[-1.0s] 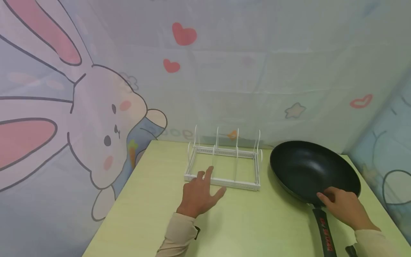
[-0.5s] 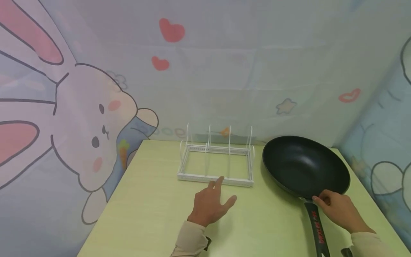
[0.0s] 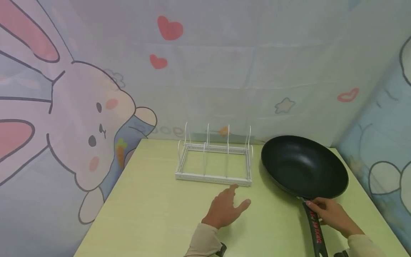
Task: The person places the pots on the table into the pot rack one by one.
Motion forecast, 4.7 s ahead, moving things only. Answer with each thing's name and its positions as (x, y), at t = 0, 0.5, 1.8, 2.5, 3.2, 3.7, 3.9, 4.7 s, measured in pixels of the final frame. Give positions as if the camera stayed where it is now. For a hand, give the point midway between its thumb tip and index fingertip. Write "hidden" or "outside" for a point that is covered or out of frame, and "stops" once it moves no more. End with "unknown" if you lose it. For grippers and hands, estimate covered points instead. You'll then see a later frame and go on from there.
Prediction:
black wok with long handle: (304, 169) (305, 169) (303, 169) (302, 170) (303, 169) (306, 154) (306, 149) (311, 124)
left hand: (240, 188) (280, 216) (300, 228) (294, 225) (291, 222) (292, 213) (291, 210) (281, 202)
right hand: (299, 199) (296, 201) (289, 199) (285, 199) (286, 195) (287, 186) (286, 183) (280, 169)

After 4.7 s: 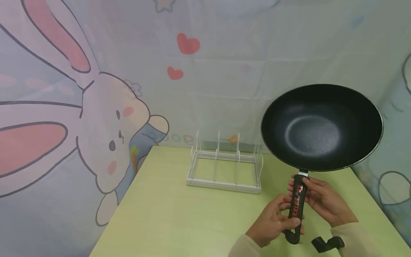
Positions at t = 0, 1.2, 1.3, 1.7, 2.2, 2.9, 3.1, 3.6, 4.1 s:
black wok with long handle: (320, 131) (293, 118) (291, 115) (270, 111) (259, 123) (253, 134) (251, 140) (249, 146) (249, 148)
left hand: (293, 206) (258, 207) (255, 204) (249, 203) (243, 207) (238, 213) (236, 217) (233, 221) (234, 221)
right hand: (291, 175) (257, 178) (255, 177) (244, 174) (236, 177) (232, 184) (230, 188) (229, 192) (229, 193)

